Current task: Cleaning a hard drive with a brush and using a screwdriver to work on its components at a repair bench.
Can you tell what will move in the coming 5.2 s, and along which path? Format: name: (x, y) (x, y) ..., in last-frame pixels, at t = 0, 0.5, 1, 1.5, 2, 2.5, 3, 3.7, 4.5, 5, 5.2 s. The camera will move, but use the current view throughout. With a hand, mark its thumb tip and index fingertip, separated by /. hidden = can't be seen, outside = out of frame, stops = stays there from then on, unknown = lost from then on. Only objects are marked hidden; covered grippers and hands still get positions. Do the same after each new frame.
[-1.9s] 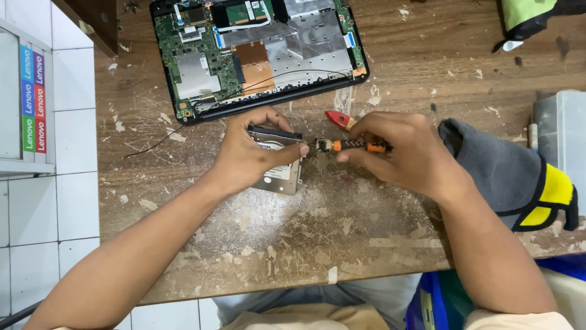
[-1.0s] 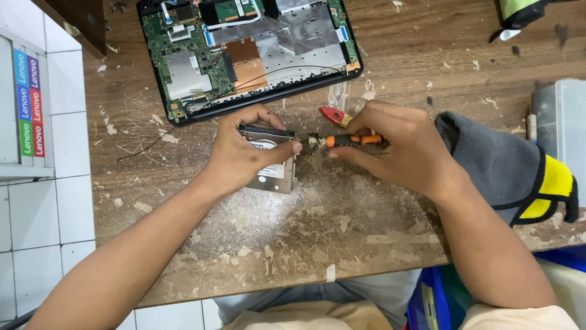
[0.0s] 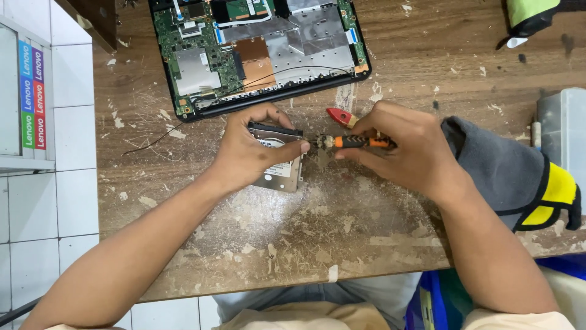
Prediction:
Toshiba 2.5-inch hard drive: (276, 159) (275, 159) (276, 159) (276, 159) (277, 157) (277, 157) (278, 156) (277, 155) (278, 168) stops
orange and black screwdriver: (354, 141) (352, 141) (353, 142) (354, 142) (354, 140) (354, 139) (355, 139) (360, 135) (358, 134) (359, 137) (361, 132)
left hand: (304, 148)/(292, 132) (304, 148)/(291, 132) (305, 148)/(293, 132) (304, 149)/(293, 131) (305, 146)/(293, 129) (306, 144)/(293, 128) (305, 144)/(293, 128) (306, 141)/(292, 127) (310, 161)/(318, 131) (312, 169)/(320, 140) (312, 166)/(317, 136)
right hand: (339, 158)/(353, 135) (336, 160)/(351, 135) (338, 159)/(352, 136) (336, 158)/(351, 136) (339, 155)/(358, 136) (340, 152)/(356, 134) (337, 156)/(350, 132) (342, 139)/(353, 132) (346, 135)/(355, 129) (343, 137)/(353, 130) (350, 128)/(362, 128)

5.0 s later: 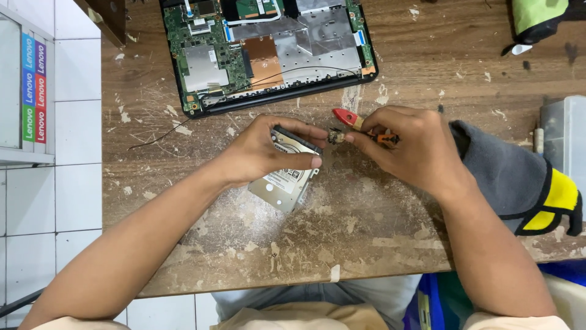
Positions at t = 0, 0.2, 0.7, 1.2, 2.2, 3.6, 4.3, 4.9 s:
orange and black screwdriver: (366, 138) (369, 133) (372, 129) (360, 139) (363, 128) (358, 122) (293, 141) (296, 141)
left hand: (319, 168)/(328, 140) (319, 165)/(325, 136) (322, 170)/(328, 122) (324, 173)/(331, 126) (325, 176)/(327, 130) (288, 112)/(303, 122) (293, 109)/(298, 118) (292, 108)/(299, 117)
right hand: (351, 137)/(360, 130) (358, 129)/(369, 129) (358, 125)/(372, 124) (341, 141)/(355, 132) (345, 131)/(365, 126) (353, 133)/(345, 110) (359, 137)/(363, 116) (360, 120)/(368, 111)

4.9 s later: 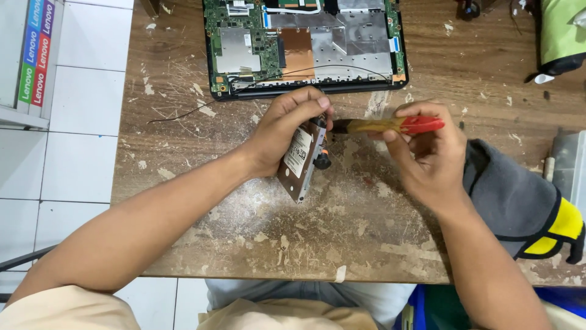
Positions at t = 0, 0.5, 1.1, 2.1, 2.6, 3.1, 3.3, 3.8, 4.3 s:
Toshiba 2.5-inch hard drive: (300, 158) (301, 158) (301, 158) (300, 160) (303, 160) (309, 167) (312, 172) (316, 171) (317, 169)
orange and black screwdriver: (323, 138) (324, 138) (325, 139) (323, 141) (325, 142) (338, 146) (342, 149) (345, 152) (358, 137)
paintbrush with red-tipped wooden handle: (388, 126) (408, 124) (414, 131) (488, 103) (446, 82) (436, 79) stops
left hand: (325, 104)/(330, 114) (326, 106)/(330, 116) (326, 106)/(331, 116) (327, 107)/(331, 118) (329, 110)/(333, 119) (343, 127)/(356, 120) (348, 137)/(359, 123) (352, 144)/(363, 124) (353, 145)/(358, 118)
right hand: (389, 125)/(400, 118) (410, 126)/(423, 113) (419, 132)/(427, 118) (484, 102)/(478, 97) (398, 134)/(407, 99) (364, 154)/(363, 126) (357, 157)/(360, 130) (357, 166)/(362, 135) (366, 152)/(369, 97)

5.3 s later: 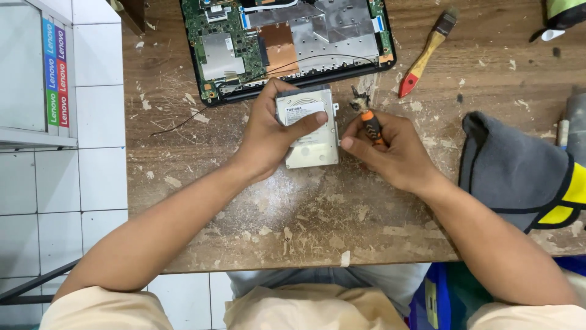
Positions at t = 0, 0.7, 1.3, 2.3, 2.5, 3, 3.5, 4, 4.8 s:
Toshiba 2.5-inch hard drive: (308, 127) (322, 121) (301, 107) (297, 100) (297, 100) (298, 102) (291, 99) (297, 104) (297, 105)
orange and black screwdriver: (373, 128) (377, 124) (383, 123) (369, 139) (368, 137) (363, 146) (359, 145) (364, 142) (365, 141)
left hand: (323, 117)/(300, 94) (336, 131)/(318, 95) (331, 128)/(268, 67) (329, 122)/(291, 60) (328, 124)/(295, 61) (325, 129)/(299, 65) (314, 125)/(286, 64) (323, 127)/(298, 73) (319, 130)/(296, 77)
right hand: (345, 141)/(344, 136) (353, 139)/(356, 137) (373, 133)/(371, 117) (365, 149)/(350, 131) (362, 152)/(349, 131) (363, 148)/(341, 148) (354, 147)/(342, 135) (360, 140)/(363, 142) (355, 146)/(361, 140)

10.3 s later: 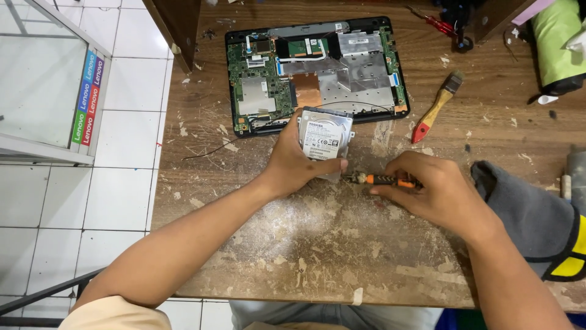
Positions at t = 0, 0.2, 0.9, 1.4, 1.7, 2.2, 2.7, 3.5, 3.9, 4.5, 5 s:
right hand: (376, 192)/(387, 176) (373, 195)/(380, 173) (378, 183)/(387, 186) (379, 183)/(384, 181) (373, 193)/(379, 170) (373, 188)/(375, 171) (378, 182)/(379, 173) (375, 194)/(379, 167) (376, 193)/(381, 169) stops

